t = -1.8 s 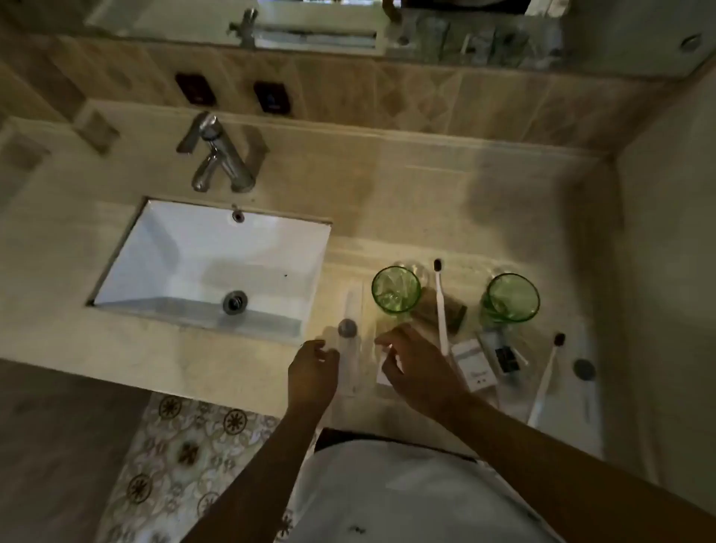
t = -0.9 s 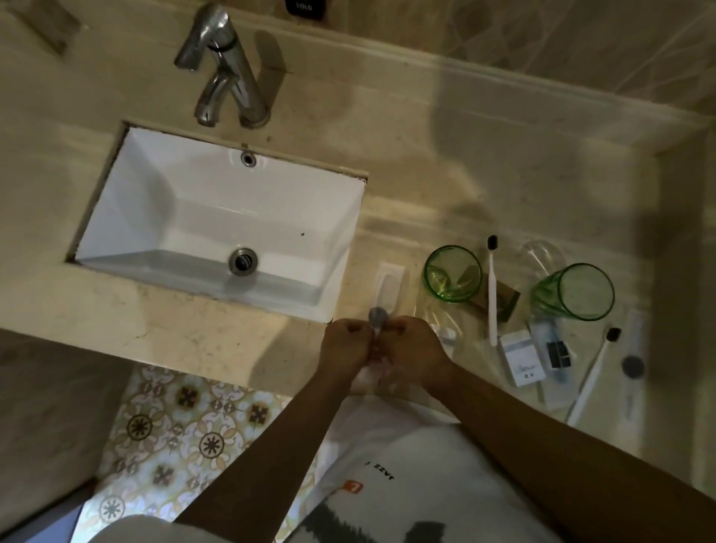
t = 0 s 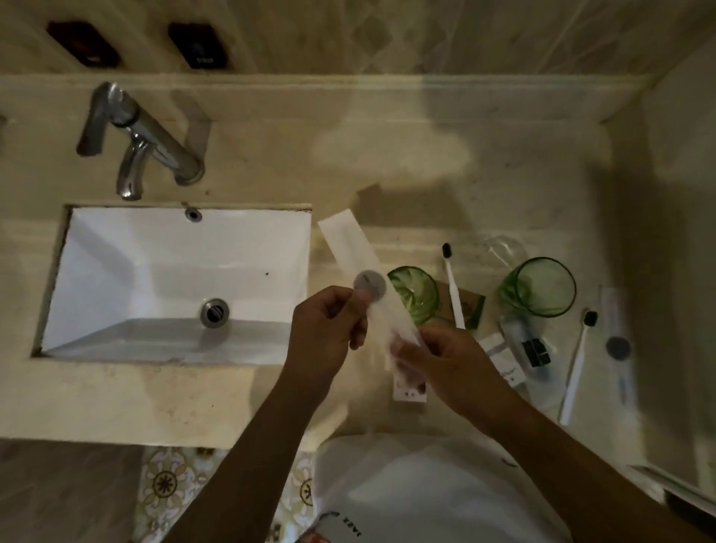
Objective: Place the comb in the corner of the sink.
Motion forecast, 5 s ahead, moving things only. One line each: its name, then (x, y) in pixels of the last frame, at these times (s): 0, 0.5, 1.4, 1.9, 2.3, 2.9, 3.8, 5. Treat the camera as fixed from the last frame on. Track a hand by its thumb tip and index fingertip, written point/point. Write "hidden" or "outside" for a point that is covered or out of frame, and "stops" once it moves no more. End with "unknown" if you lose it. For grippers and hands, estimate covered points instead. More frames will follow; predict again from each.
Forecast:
comb in translucent sleeve: (371, 289) (480, 218) (589, 182) (587, 179) (593, 172) stops
comb in translucent sleeve: (618, 350) (618, 350) hidden hidden hidden hidden (619, 361) (597, 261)
left hand: (363, 294)/(367, 311) (488, 210)/(493, 221) (603, 159)/(583, 184) (563, 173)/(572, 164) (576, 172)/(581, 160) (591, 172)/(594, 165) (616, 386)/(625, 380) (599, 248)/(578, 238)
right hand: (392, 342)/(389, 357) (510, 252)/(492, 269) (606, 221)/(590, 231) (590, 240)/(595, 223) (571, 227)/(580, 211) (594, 263)/(595, 250) (601, 401)/(622, 388) (619, 337)/(607, 338)

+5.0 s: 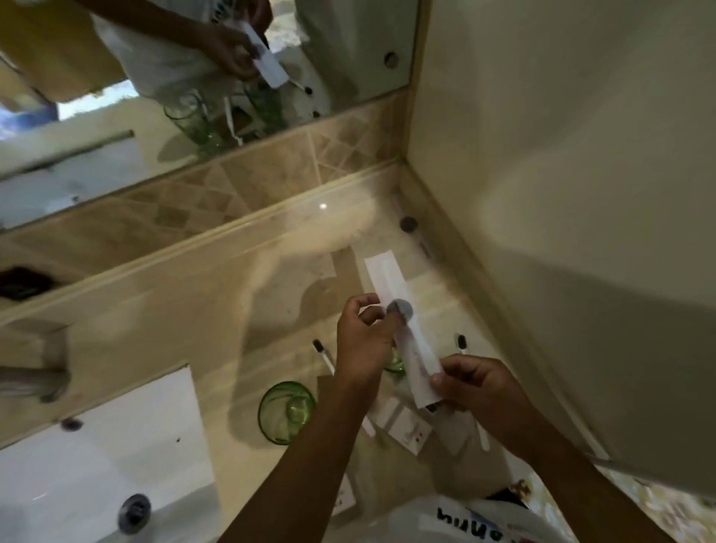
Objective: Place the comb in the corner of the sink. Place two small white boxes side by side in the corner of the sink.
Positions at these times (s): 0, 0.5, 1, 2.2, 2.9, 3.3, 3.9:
comb in translucent sleeve: (402, 318) (382, 298) (393, 258) (387, 246) (387, 233) stops
small white box: (343, 493) (343, 493) (343, 493) (343, 493) (343, 493) (330, 496) (311, 502)
left hand: (400, 307)/(387, 303) (375, 273)/(383, 292) (397, 239)/(391, 246) (383, 254)/(377, 226) (352, 360)/(361, 355) (334, 471)/(339, 461) (303, 502)/(300, 482)
right hand: (432, 379)/(427, 383) (414, 337)/(415, 348) (416, 282)/(418, 300) (406, 280)/(404, 266) (444, 361)/(435, 354) (391, 438)/(382, 434) (335, 494)/(327, 460)

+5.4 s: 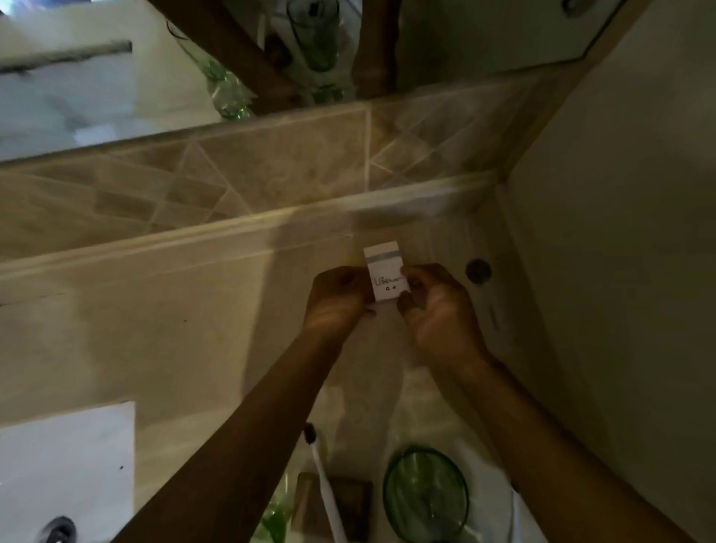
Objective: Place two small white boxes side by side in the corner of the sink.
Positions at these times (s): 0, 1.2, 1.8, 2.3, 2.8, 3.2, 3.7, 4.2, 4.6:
small white box: (386, 271) (382, 250) stops
small white box: outside outside outside outside outside (338, 484) (331, 317) (342, 285) (347, 271)
left hand: (370, 282)/(382, 278) (352, 289)/(355, 276) outside outside outside outside/(316, 490) (324, 342)/(310, 301) (341, 320)/(334, 280) (346, 307)/(346, 275)
right hand: (398, 294)/(403, 272) (419, 300)/(424, 262) outside outside outside (359, 513)/(364, 458) (345, 342)/(344, 304) (371, 297)/(375, 276) (375, 281)/(376, 262)

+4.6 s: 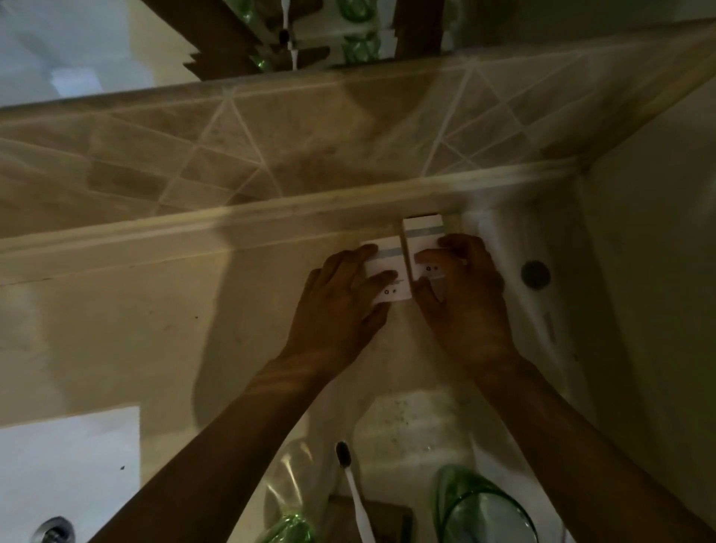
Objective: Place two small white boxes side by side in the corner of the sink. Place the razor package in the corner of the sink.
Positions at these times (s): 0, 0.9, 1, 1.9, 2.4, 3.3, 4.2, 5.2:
small white box: (387, 269) (390, 252) stops
razor in translucent package: outside outside outside outside outside outside outside (336, 337)
left hand: (383, 309)/(384, 273) (390, 287)/(371, 234) (391, 293)/(365, 231) outside outside outside outside (320, 312)/(317, 327)
right hand: (420, 281)/(420, 259) (419, 284)/(431, 237) (422, 287)/(439, 239) outside outside outside outside (343, 334)/(343, 338)

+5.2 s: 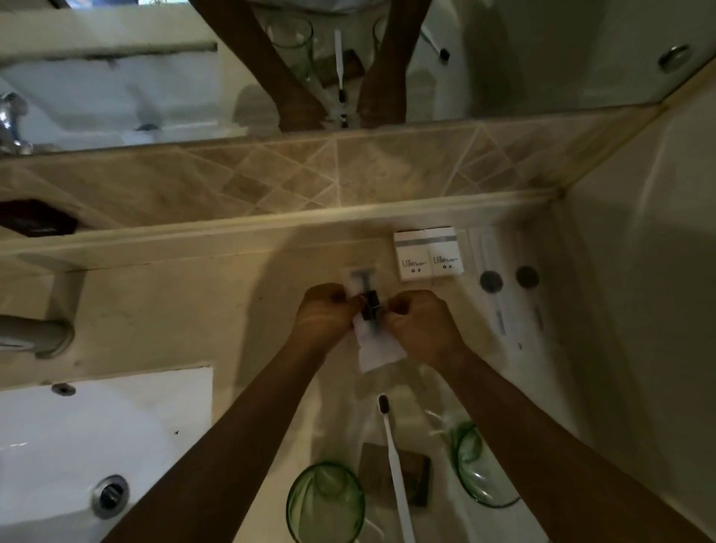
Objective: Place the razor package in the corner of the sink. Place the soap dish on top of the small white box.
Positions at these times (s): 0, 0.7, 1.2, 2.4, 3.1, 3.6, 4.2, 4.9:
razor in translucent package: (373, 316) (360, 312) (358, 292) (366, 284) (361, 269) stops
white toothbrush with black bristles: (396, 470) (396, 470) (396, 470) (396, 470) (396, 470) (396, 470) (394, 464) outside
left hand: (361, 295)/(357, 308) (348, 358)/(340, 314) (348, 322)/(345, 275) (356, 312)/(349, 268) (367, 434)/(362, 384) outside outside outside
right hand: (379, 311)/(379, 315) (371, 333)/(358, 294) (364, 317)/(357, 275) (366, 309)/(371, 269) (398, 421)/(404, 377) (412, 531)/(406, 525) (398, 527)/(414, 511) outside

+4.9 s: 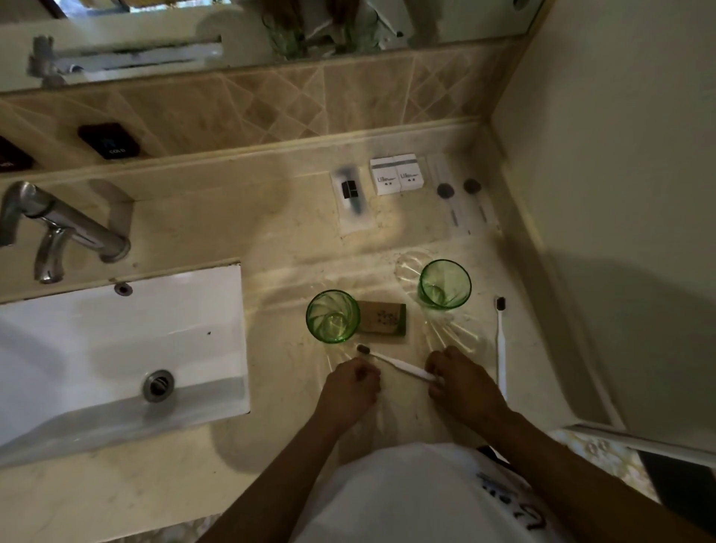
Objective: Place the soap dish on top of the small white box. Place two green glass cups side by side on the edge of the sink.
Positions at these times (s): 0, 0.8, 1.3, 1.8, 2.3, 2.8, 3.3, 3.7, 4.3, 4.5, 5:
brown soap box: (381, 318) (379, 318) (390, 310) (393, 285) (406, 225) (405, 169) (397, 159) stops
left hand: (373, 376)/(381, 377) (389, 349)/(397, 340) (379, 332)/(392, 339) (363, 297)/(370, 294) (381, 246)/(377, 235) (384, 182)/(381, 174) (380, 172)/(379, 165) (378, 173)/(379, 165) (362, 182)/(356, 169) (317, 217)/(315, 203) (300, 337)/(303, 325)
right hand: (428, 382)/(428, 371) (393, 338)/(395, 312) (400, 312)/(394, 290) (413, 271)/(425, 256) (431, 235)/(434, 208) (427, 172)/(429, 162) (420, 166)/(420, 158) (421, 170)/(419, 160) (425, 182)/(429, 165) (415, 201)/(412, 185) (366, 326)/(355, 293)

